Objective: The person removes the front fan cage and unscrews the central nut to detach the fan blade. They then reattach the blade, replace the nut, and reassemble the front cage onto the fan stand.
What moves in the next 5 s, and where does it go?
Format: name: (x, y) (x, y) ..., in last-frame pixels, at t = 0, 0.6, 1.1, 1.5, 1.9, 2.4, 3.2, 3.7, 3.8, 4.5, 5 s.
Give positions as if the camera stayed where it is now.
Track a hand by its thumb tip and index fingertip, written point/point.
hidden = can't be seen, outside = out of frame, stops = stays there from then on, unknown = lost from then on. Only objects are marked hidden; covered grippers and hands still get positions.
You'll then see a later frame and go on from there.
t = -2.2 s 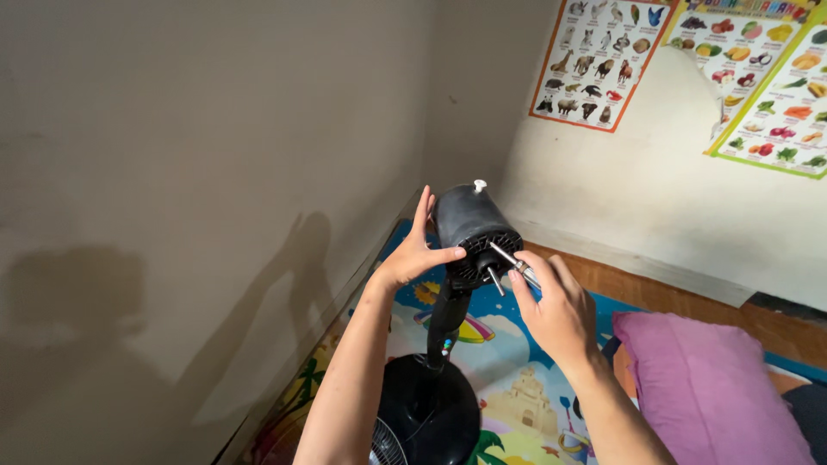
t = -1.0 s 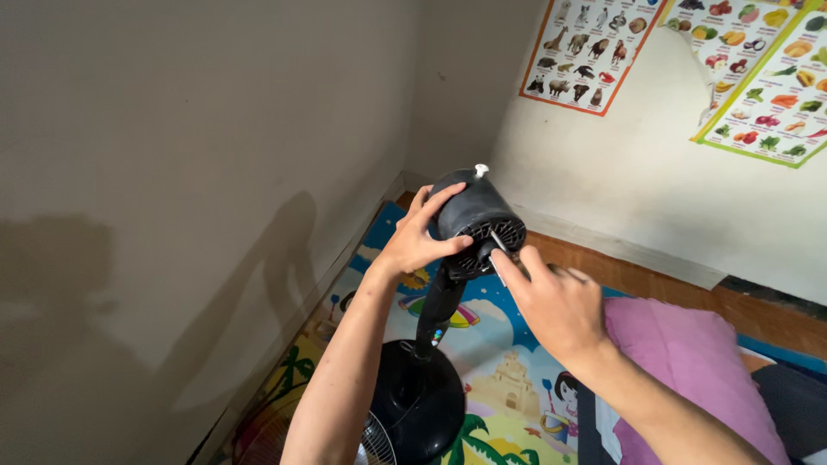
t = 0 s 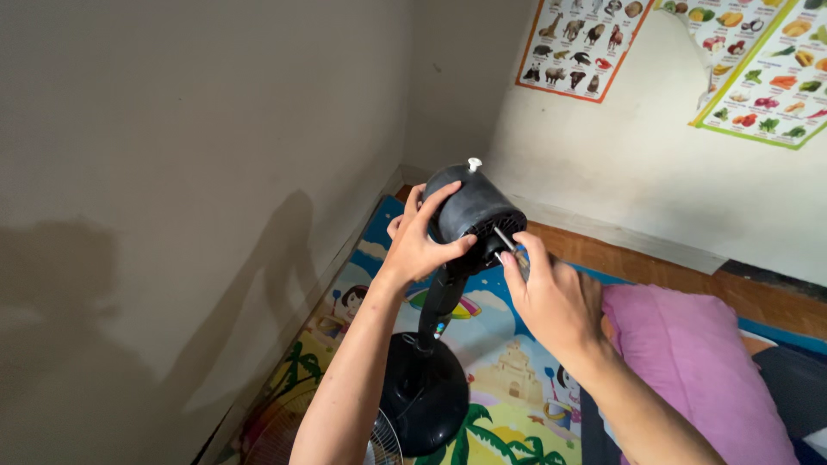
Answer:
blue-handled screwdriver: (514, 248) (523, 250) (562, 285) (536, 285) (535, 279) (519, 268) (538, 273) (499, 294) (494, 291) (489, 285) (489, 282)
black fan stand with motor head: (473, 220) (471, 217) (480, 226) (483, 237) (485, 238) (483, 236) stops
left hand: (473, 249)/(456, 186) (471, 244)/(454, 185) (468, 232)/(457, 180) (477, 232)/(475, 193) (478, 230)/(474, 195) stops
right hand: (508, 257)/(523, 240) (517, 242)/(521, 238) (568, 288)/(563, 278) (534, 290)/(537, 277) (527, 281)/(535, 267) (517, 282)/(515, 263) (529, 275)/(545, 258) (487, 304)/(507, 281) (484, 302)/(504, 279) (485, 299)/(498, 275) (486, 298)/(497, 273)

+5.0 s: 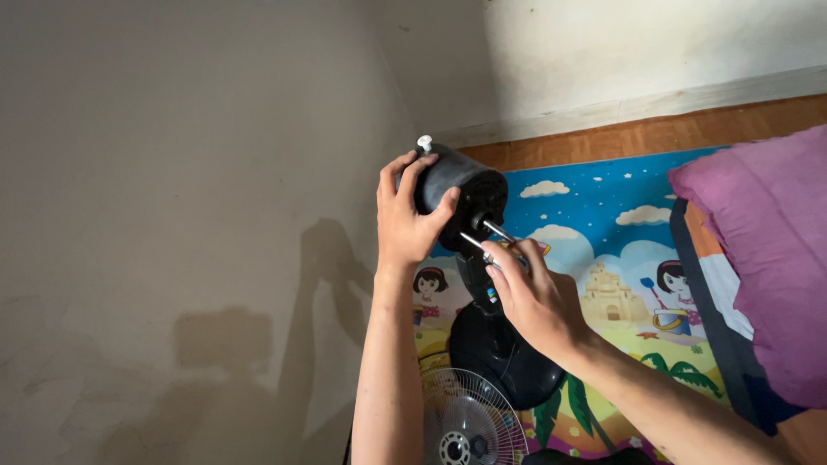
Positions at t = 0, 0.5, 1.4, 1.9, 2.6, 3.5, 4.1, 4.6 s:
blue-handled screwdriver: (485, 252) (491, 251) (499, 259) (511, 292) (520, 260) (509, 255) (506, 257) (509, 249)
black fan stand with motor head: (461, 198) (463, 197) (467, 194) (465, 198) (449, 187) (457, 178) stops
left hand: (457, 193)/(432, 159) (459, 194)/(433, 159) (458, 193)/(435, 159) (454, 197)/(432, 160) (461, 244)/(421, 210) (465, 240)/(445, 214) stops
right hand: (489, 270)/(489, 241) (496, 266)/(481, 245) (487, 259)/(491, 243) (512, 296)/(512, 275) (513, 266)/(518, 246) (498, 256)/(508, 237) (498, 260)/(507, 247) (492, 250)/(507, 235)

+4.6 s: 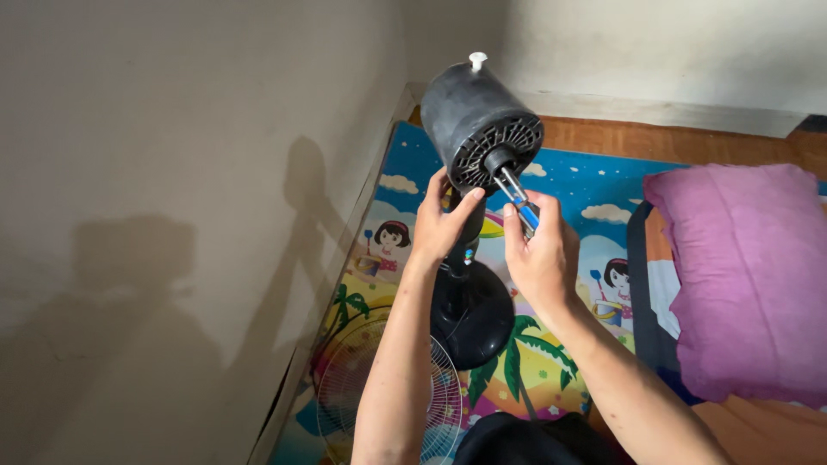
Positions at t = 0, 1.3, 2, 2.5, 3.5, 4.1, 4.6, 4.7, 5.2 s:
blue-handled screwdriver: (523, 211) (535, 216) (549, 250) (525, 267) (519, 163) (529, 146) (546, 158) (584, 167) (516, 275)
black fan stand with motor head: (481, 130) (465, 146) (466, 141) (466, 141) (466, 141) (458, 131) (450, 143) (452, 141) (447, 291)
left hand: (478, 193)/(455, 167) (465, 205)/(456, 180) (436, 259)/(431, 240) (461, 266)/(447, 246) (427, 302)/(418, 278) (462, 254)/(430, 229) (480, 221)/(454, 208) (476, 222)/(452, 217) (468, 275)/(444, 256)
right hand: (507, 208)/(525, 196) (520, 212)/(526, 212) (533, 253)/(543, 242) (514, 270)/(511, 267) (488, 153)/(479, 135) (492, 146)/(491, 130) (516, 148)/(520, 129) (558, 155)/(557, 134) (507, 279)/(508, 266)

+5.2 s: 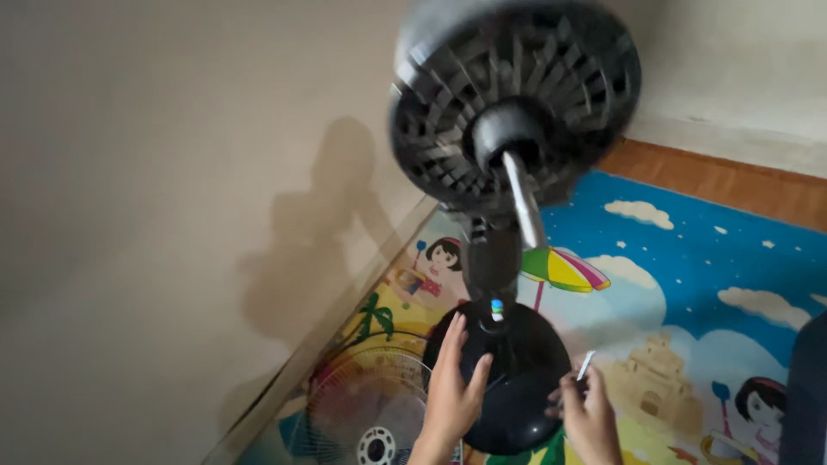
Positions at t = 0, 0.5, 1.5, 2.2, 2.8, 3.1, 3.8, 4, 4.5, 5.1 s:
blue-handled screwdriver: (580, 378) (572, 457) (561, 463) (561, 463) (561, 463) hidden hidden hidden hidden hidden
white wire fan cage: (376, 444) (376, 444) (369, 464) (343, 440) (346, 431) (336, 423) (297, 428) (242, 429) outside outside
black plastic locking nut: outside outside outside outside (486, 423) hidden hidden hidden hidden hidden
left hand: (488, 360)/(458, 317) outside/(518, 459) outside outside outside outside outside outside outside outside
right hand: (562, 381)/(570, 359) (560, 454)/(569, 455) outside/(459, 456) (395, 450)/(408, 415) (394, 425)/(399, 416) (424, 407)/(423, 397) (433, 410)/(416, 392) (416, 420)/(393, 384) outside (351, 441)/outside

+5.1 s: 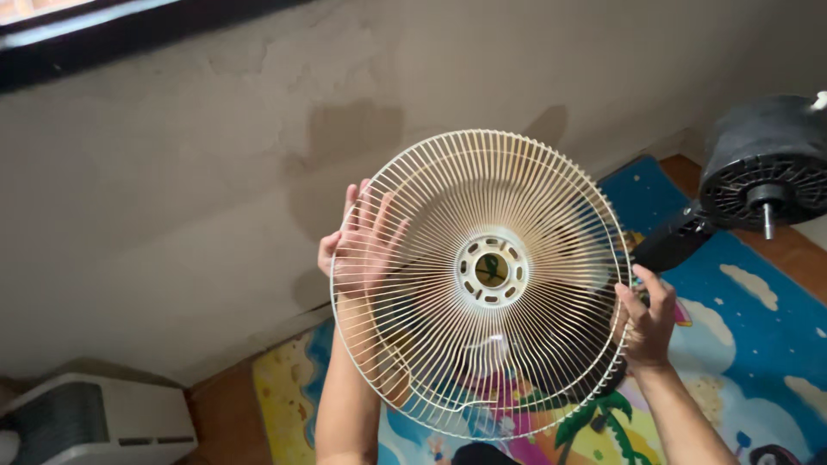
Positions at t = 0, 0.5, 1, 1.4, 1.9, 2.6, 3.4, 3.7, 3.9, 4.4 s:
white wire fan cage: (488, 271) (447, 281) (465, 291) (493, 267) (484, 239) (473, 249) (467, 234) (461, 244) (464, 247) (469, 257)
black plastic locking nut: hidden (638, 291) (637, 264) hidden hidden (632, 277) hidden hidden hidden hidden
left hand: (336, 234)/(355, 184) (307, 264)/(319, 216) (298, 294)/(304, 237) (315, 262)/(332, 212) (344, 249)/(338, 219) (343, 270)/(334, 248) (322, 273)/(346, 260) (338, 261)/(354, 271) (340, 252)/(357, 279) (340, 254)/(355, 291)
right hand: (619, 292)/(619, 287) (602, 276)/(594, 281) (603, 260)/(606, 256) (590, 262)/(588, 244) (608, 268)/(582, 262) (638, 222)/(584, 243) (632, 183)/(605, 181) (587, 171)/(588, 164) (573, 177)/(586, 165) (571, 177)/(590, 168)

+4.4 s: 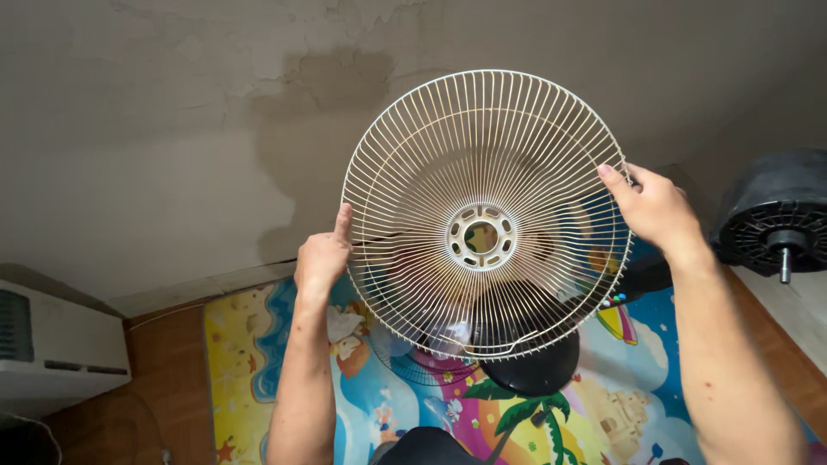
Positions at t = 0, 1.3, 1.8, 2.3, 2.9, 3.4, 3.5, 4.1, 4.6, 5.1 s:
white wire fan cage: (482, 232) (781, 296) (796, 277) (795, 253) (805, 262) stops
black plastic locking nut: hidden outside hidden hidden outside outside (816, 408) (552, 321) (533, 319) (540, 338)
left hand: (346, 204)/(349, 248) (550, 230)/(550, 177) (596, 212)/(606, 169) (603, 204)/(611, 159) (604, 204)/(610, 166) (581, 253)/(585, 233) (601, 316)/(612, 296) (519, 316)/(526, 308) (501, 317)/(506, 307) (523, 365)/(510, 310)
right hand: (604, 170)/(617, 166) outside outside outside outside outside (766, 405)/outside (537, 348)/(568, 293) (527, 353)/(548, 305) (574, 342)/(535, 302)

